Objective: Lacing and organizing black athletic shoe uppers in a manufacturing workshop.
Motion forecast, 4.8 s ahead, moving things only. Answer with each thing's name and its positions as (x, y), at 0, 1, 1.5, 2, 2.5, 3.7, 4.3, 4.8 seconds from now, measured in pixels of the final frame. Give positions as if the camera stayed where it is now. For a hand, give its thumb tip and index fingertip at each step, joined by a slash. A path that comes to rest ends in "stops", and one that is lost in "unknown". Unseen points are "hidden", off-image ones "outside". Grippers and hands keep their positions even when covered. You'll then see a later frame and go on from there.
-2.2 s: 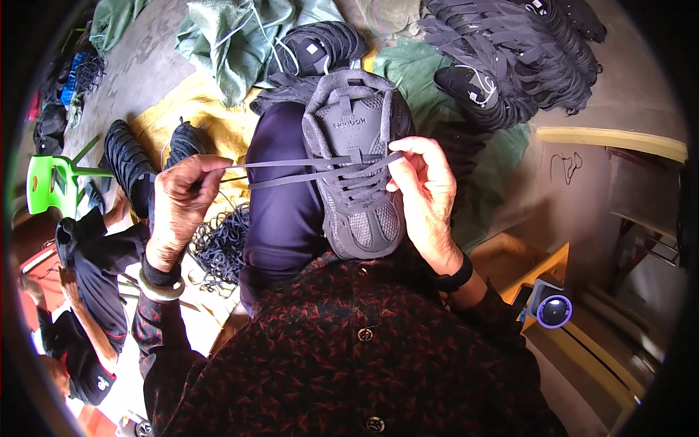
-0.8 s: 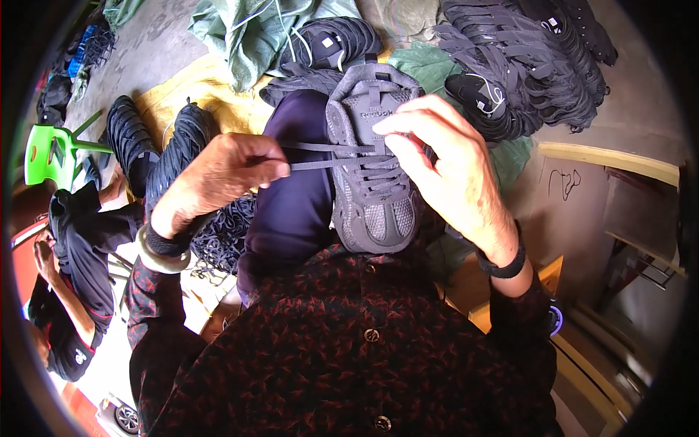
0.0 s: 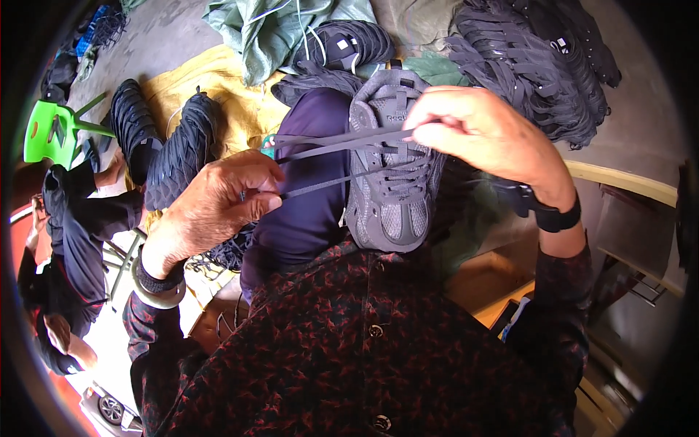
dark grey Reebok shoe upper: (393, 164) (394, 160) (393, 161) (392, 161) (391, 163) (398, 161) (434, 166) (411, 162)
flat dark grey shoelace: (366, 158) (386, 168) (380, 170) (375, 170) (380, 173) (399, 170) (420, 169) (393, 165)
left hand: (280, 205)/(272, 198) (364, 166)/(360, 168) (359, 169)/(358, 167) (358, 169)/(352, 173) (364, 176)/(357, 174) (359, 156)/(355, 142) (442, 106)/(446, 110) (382, 140)/(377, 131)
right hand: (423, 136)/(418, 134) (410, 163)/(415, 159) (404, 167)/(409, 163) (392, 165)/(401, 165) (395, 164)/(404, 165) (457, 157)/(457, 152) (462, 115)/(458, 107) (392, 112)/(390, 94)

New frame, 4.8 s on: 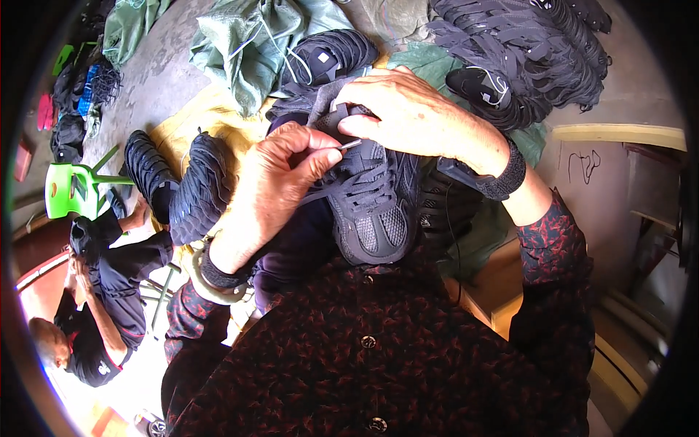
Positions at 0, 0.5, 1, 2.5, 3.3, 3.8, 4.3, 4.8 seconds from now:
flat dark grey shoelace: (358, 177) (362, 180) (367, 182) (370, 185) (371, 174) stops
left hand: (340, 156)/(336, 147) (341, 170)/(337, 163) (344, 172)/(342, 166) (351, 168)/(348, 163) (332, 203)/(321, 187) (330, 199)/(320, 193) (343, 204)/(329, 201) (348, 207)/(332, 202)
right hand: (350, 123)/(348, 105) (361, 126)/(350, 106) (366, 132)/(356, 113) (389, 164)/(391, 158) (472, 102)/(449, 89) (456, 104)/(429, 99) (451, 98)/(423, 88) (445, 99)/(418, 87)

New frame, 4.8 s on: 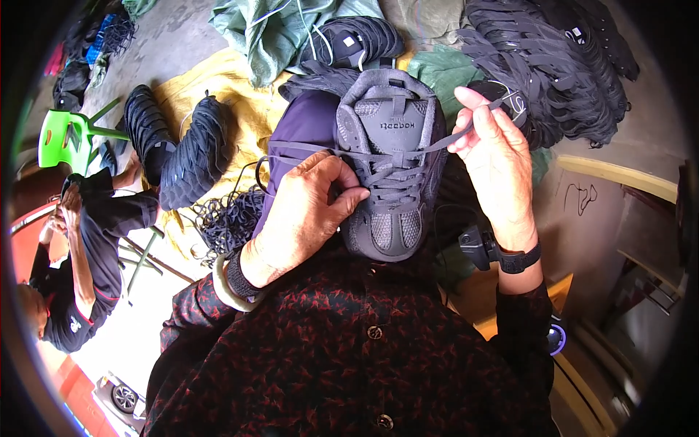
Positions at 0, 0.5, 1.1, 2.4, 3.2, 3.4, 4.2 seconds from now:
left hand: (360, 199)/(345, 191) (358, 198)/(344, 189) (349, 198)/(348, 191) (351, 181)/(362, 145) (316, 169)/(310, 160) (292, 162)/(294, 154) (386, 144)/(399, 130)
right hand: (483, 112)/(456, 94) (491, 110)/(461, 95) (502, 108)/(469, 94) (669, 147)/(668, 138) (443, 133)/(436, 127) (446, 139)/(440, 137) (440, 159)/(446, 166)

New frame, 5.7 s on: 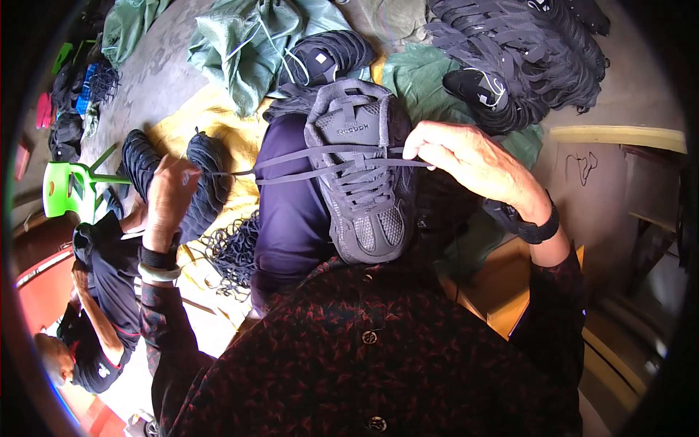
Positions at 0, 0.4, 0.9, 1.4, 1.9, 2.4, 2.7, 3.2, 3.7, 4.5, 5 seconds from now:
dark grey Reebok shoe upper: (360, 172) (360, 170) (362, 170) (362, 170) (343, 175) (335, 193) (335, 193) (332, 180) (343, 173) (343, 168) (346, 164)
flat dark grey shoelace: (344, 169) (361, 168) (345, 170) (349, 170) (342, 172) (331, 198) (317, 173) (331, 176) (340, 174) (351, 175) (351, 168)
left hand: (192, 174)/(194, 167) (316, 163)/(306, 152) (233, 173)/(233, 170) (271, 159)/(268, 146) (279, 189)/(273, 193) (274, 234)/(260, 223) (254, 220)/(248, 214) (279, 207)/(284, 182) (319, 176)/(321, 178) (337, 170)/(324, 176) (322, 170)/(315, 166)
right hand: (420, 149)/(414, 151) (422, 164)/(423, 156) (405, 168)/(400, 152) (407, 158)/(401, 140) (347, 139)/(345, 133) (291, 188)/(270, 175) (351, 126)/(361, 124) (357, 154)/(362, 151) (358, 164)/(361, 157) (360, 154)/(365, 153) (385, 141)/(384, 137)

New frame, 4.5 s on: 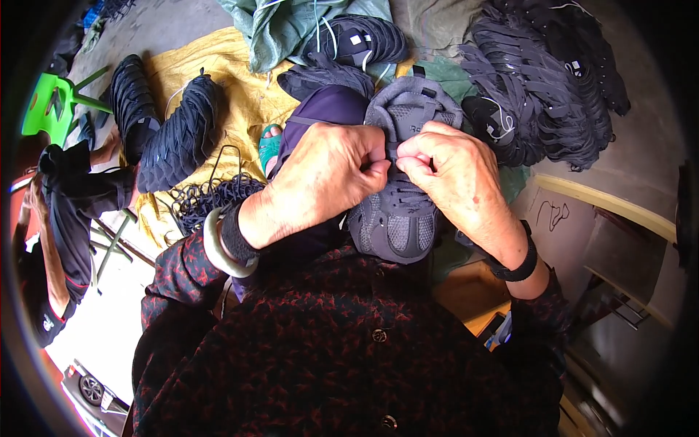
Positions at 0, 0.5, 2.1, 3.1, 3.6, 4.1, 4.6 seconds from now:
dark grey Reebok shoe upper: (403, 170) (405, 167) (435, 189) (428, 181) (421, 182) (412, 178) (407, 179)
flat dark grey shoelace: (396, 177) (397, 169) (417, 192) (414, 183) (386, 159) (391, 161) (395, 175)
left hand: (382, 167)/(367, 168) (364, 161)/(354, 153) (418, 157)/(429, 146) (393, 133)/(402, 125) (205, 78)/(210, 76) (300, 35)/(316, 40) (365, 148)/(364, 128)
right hand: (413, 160)/(417, 160) (441, 155)/(442, 151) (465, 174)/(475, 180) (450, 162)/(451, 126) (460, 154)/(457, 128) (416, 141)/(418, 142) (410, 151)/(412, 149)

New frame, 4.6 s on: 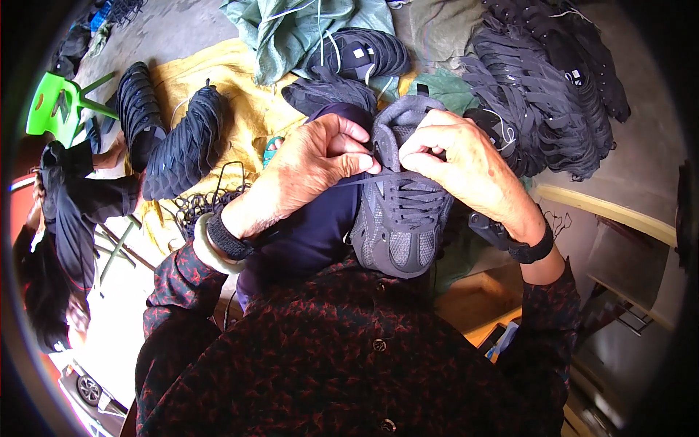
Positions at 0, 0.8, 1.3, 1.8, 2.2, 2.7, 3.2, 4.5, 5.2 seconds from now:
flat dark grey shoelace: (395, 184) (401, 189) (402, 189) (403, 186) (419, 178) (412, 176) (414, 175) (381, 172) (367, 168)
left hand: (368, 158)/(366, 139) (374, 171)/(368, 173) (374, 158)/(363, 159) (381, 155)/(367, 158) (376, 130)/(385, 128) (347, 121)/(361, 119) (347, 121)/(362, 110) (265, 136)/(263, 135) (272, 154)/(264, 147)
right hand: (409, 160)/(411, 158) (410, 161)/(406, 152) (408, 160)/(410, 155) (415, 155)/(417, 154) (478, 121)/(482, 117) (467, 127)/(469, 130) (473, 119)/(471, 122) (386, 121)/(380, 111) (388, 145)/(381, 143)

